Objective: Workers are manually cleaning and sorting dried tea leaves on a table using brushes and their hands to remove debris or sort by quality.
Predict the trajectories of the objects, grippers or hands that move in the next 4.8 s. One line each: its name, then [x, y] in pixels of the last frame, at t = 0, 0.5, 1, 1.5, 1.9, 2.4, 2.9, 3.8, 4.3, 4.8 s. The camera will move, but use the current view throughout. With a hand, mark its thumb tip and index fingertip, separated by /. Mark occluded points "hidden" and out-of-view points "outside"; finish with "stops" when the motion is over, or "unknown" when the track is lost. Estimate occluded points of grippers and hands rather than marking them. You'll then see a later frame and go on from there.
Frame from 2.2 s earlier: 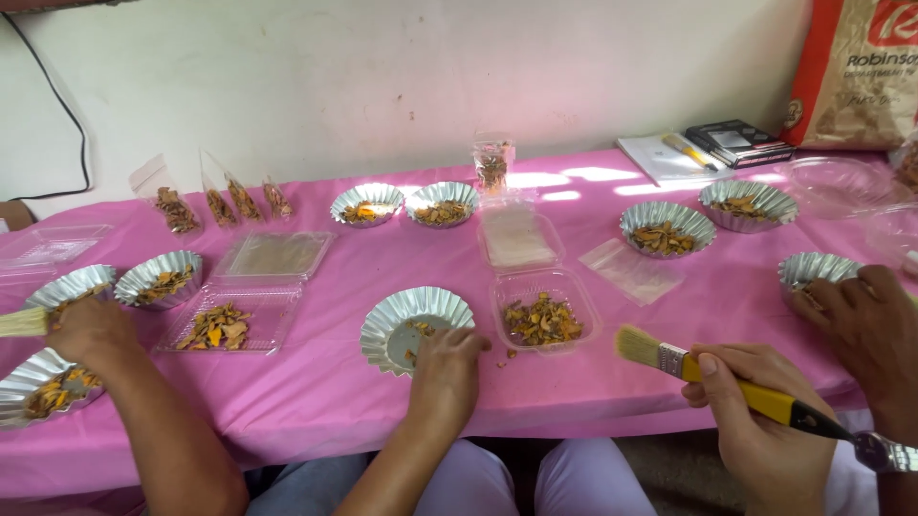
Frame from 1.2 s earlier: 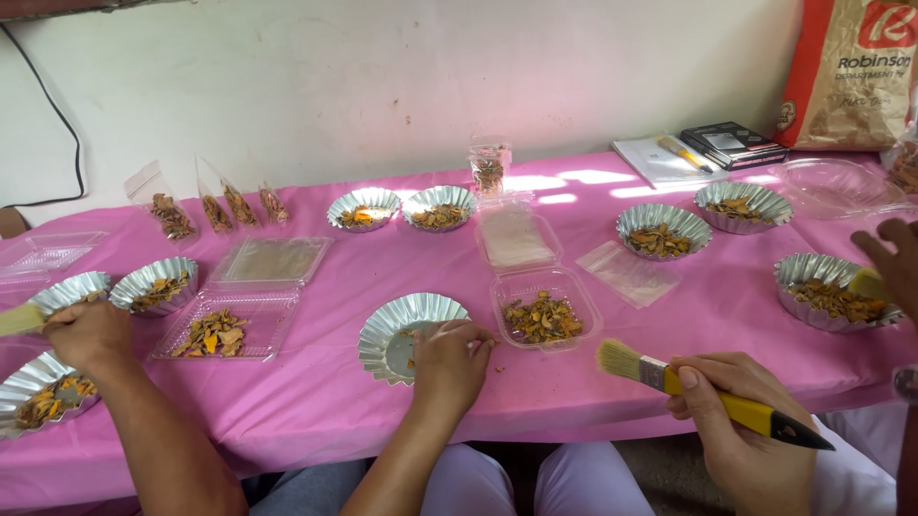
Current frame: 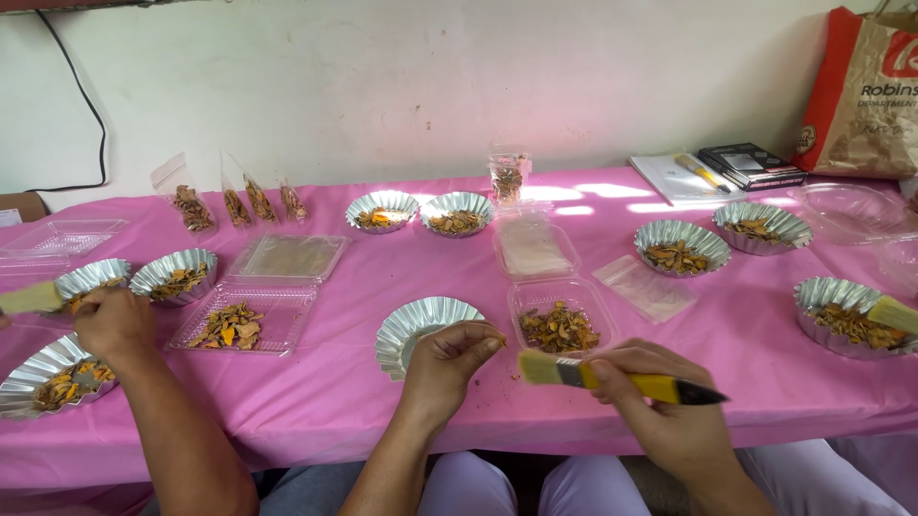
yellow-handled paintbrush: [617, 381] [673, 367] [747, 371] [699, 380] [684, 386] [569, 369] [581, 335] [546, 397] [548, 401] [625, 382]
dried leaf piece: [503, 343] [535, 309] hidden hidden hidden hidden hidden hidden hidden hidden
dried leaf piece: hidden hidden hidden hidden hidden [453, 331] [484, 351] [510, 357] [531, 372] [511, 372]
left hand: [499, 340]/[502, 338] [531, 309]/[531, 310] [501, 301]/[484, 311] [411, 366]/[417, 351] [416, 357]/[423, 349] [446, 339]/[451, 322] [478, 350]/[469, 319] [504, 363]/[494, 317] [524, 375]/[527, 355] [509, 372]/[513, 370]
right hand: [595, 368]/[581, 364] [661, 351]/[644, 360] [739, 349]/[720, 349] [689, 357]/[672, 372] [673, 365]/[656, 375] [557, 362]/[546, 364] [563, 332]/[554, 330] [535, 366]/[530, 382] [538, 374]/[536, 382] [607, 375]/[595, 368]

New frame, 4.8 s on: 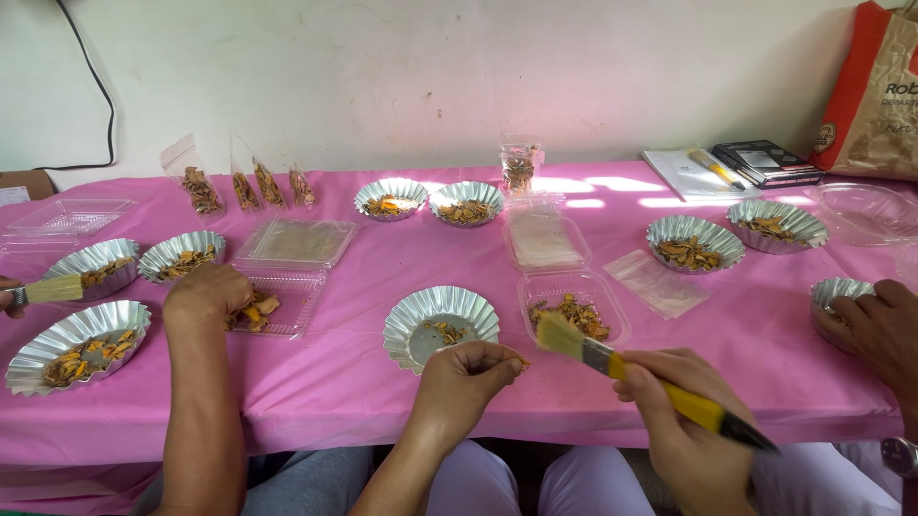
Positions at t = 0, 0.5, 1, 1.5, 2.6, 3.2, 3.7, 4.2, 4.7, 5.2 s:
yellow-handled paintbrush: [643, 378] [604, 399] [734, 398] [700, 399] [603, 329] [603, 356] [582, 418] [584, 410] [627, 410] [611, 424]
dried leaf piece: hidden hidden hidden hidden [498, 337] [517, 360] [544, 372] [538, 377] [527, 375] [515, 378]
left hand: [521, 364]/[524, 363] [519, 362]/[525, 363] [546, 294]/[543, 305] [420, 336]/[436, 342] [490, 342]/[495, 337] [506, 359]/[511, 352] [530, 376]/[538, 371] [532, 382]/[536, 374] [519, 382]/[521, 377] [512, 378]/[515, 376]
right hand: [624, 371]/[611, 363] [592, 403]/[588, 393] [717, 377]/[702, 384] [683, 380]/[671, 387] [588, 328]/[585, 322] [584, 354]/[588, 345] [555, 375]/[546, 384] [553, 377]/[541, 386] [593, 403]/[565, 382] [611, 472]/[595, 420]

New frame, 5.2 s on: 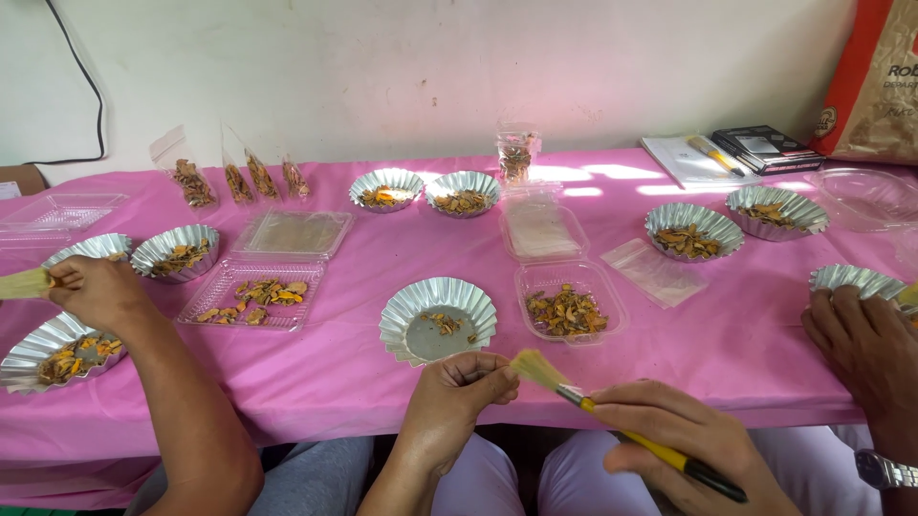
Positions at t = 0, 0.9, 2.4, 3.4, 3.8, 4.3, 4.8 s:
yellow-handled paintbrush: [614, 420] [683, 400] [720, 410] [711, 412] [720, 415] [711, 415] [707, 416]
dried leaf piece: [516, 373] [538, 349] hidden hidden hidden hidden hidden
left hand: [514, 373]/[517, 370] [534, 353]/[535, 361] [431, 326]/[441, 325] [427, 308]/[430, 314] [424, 309]/[434, 315] [430, 307]/[440, 301] [427, 301]/[436, 294]
right hand: [613, 467]/[597, 415] [663, 413]/[652, 390] [705, 400]/[694, 398] [697, 399]/[685, 396] [700, 402]/[688, 400] [696, 401]/[682, 401] [692, 401]/[675, 401]

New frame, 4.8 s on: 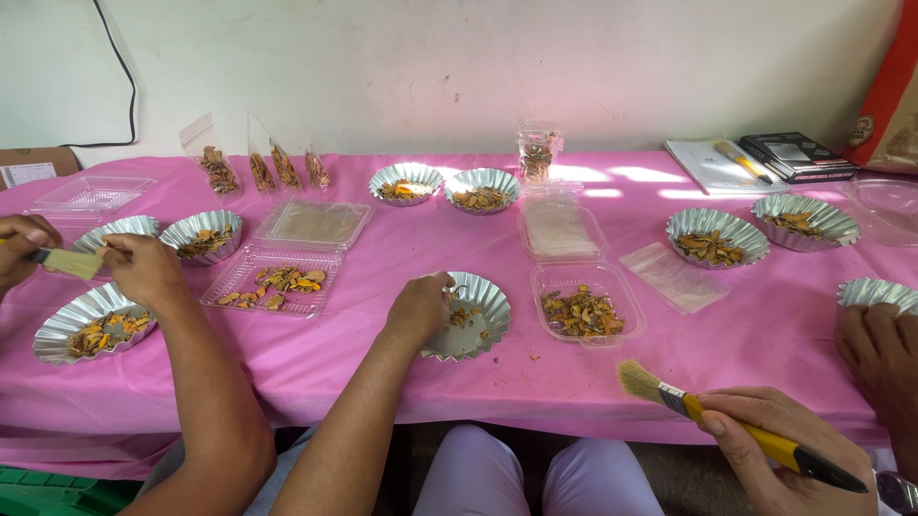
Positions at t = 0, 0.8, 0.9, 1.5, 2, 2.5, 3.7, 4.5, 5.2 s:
yellow-handled paintbrush: [729, 421] [702, 398] [659, 389] [605, 365] [643, 379] [609, 403] [661, 413] [658, 436] [676, 433]
dried leaf piece: hidden [473, 296] [487, 310] [514, 348] [530, 353] [554, 380] [549, 370] [551, 376] [562, 368]
left hand: [443, 295]/[452, 288] [469, 302]/[471, 295] [484, 316]/[486, 306] [514, 350]/[518, 339] [524, 354]/[531, 345] [555, 383]/[563, 371] [544, 376]/[550, 374] [546, 383]/[552, 380] [564, 367]/[556, 377]
right hand: [713, 405]/[696, 404] [695, 400]/[680, 380] [649, 397]/[644, 377] [594, 372]/[590, 355] [629, 367]/[621, 370] [565, 389]/[560, 370] [681, 400]/[656, 401] [660, 417]/[636, 429] [677, 408]/[656, 420]

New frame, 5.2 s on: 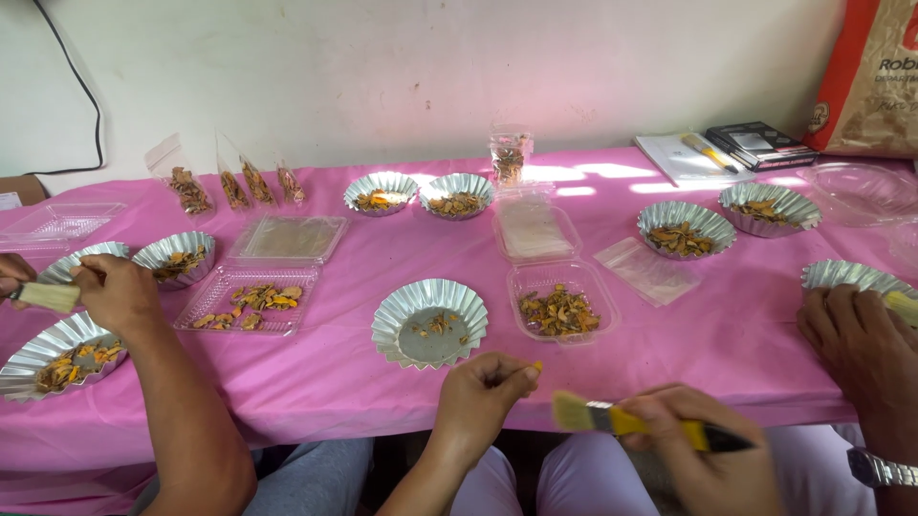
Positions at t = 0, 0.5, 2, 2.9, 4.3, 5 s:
yellow-handled paintbrush: [645, 424] [736, 411] [703, 417] [576, 386] [600, 413] [561, 444]
dried leaf piece: hidden hidden hidden [497, 341] [510, 360] [549, 397]
left hand: [538, 366]/[532, 377] [498, 286]/[512, 295] [418, 312]/[425, 316] [496, 347]/[505, 338] [506, 367]/[508, 365] [547, 398]/[545, 397]
right hand: [645, 399]/[626, 412] [755, 380]/[720, 392] [716, 386]/[684, 398] [583, 387]/[576, 381] [600, 393]/[586, 414] [553, 396]/[547, 406]

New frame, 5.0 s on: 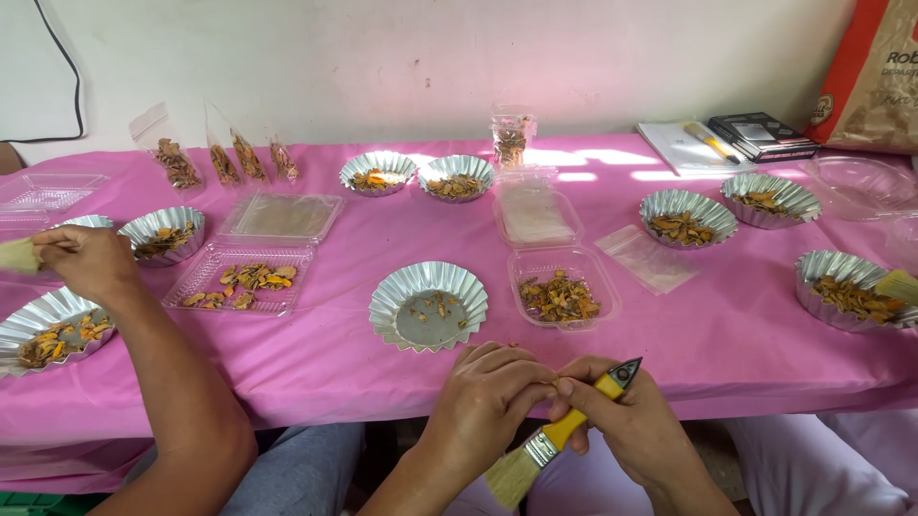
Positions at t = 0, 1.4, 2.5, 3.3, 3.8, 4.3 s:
yellow-handled paintbrush: [565, 430] [664, 390] [710, 412] [693, 415] [697, 415] [640, 381]
dried leaf piece: [555, 383] [538, 372] [529, 280] hidden hidden hidden
left hand: [555, 384]/[553, 383] [533, 374]/[537, 374] [520, 271]/[513, 285] [415, 297]/[423, 303] [424, 287]/[425, 295] [438, 291]/[444, 300]
right hand: [558, 382]/[551, 392] [667, 384]/[643, 373] [716, 382]/[687, 391] [704, 380]/[673, 386] [705, 381]/[674, 388] [642, 397]/[630, 375]

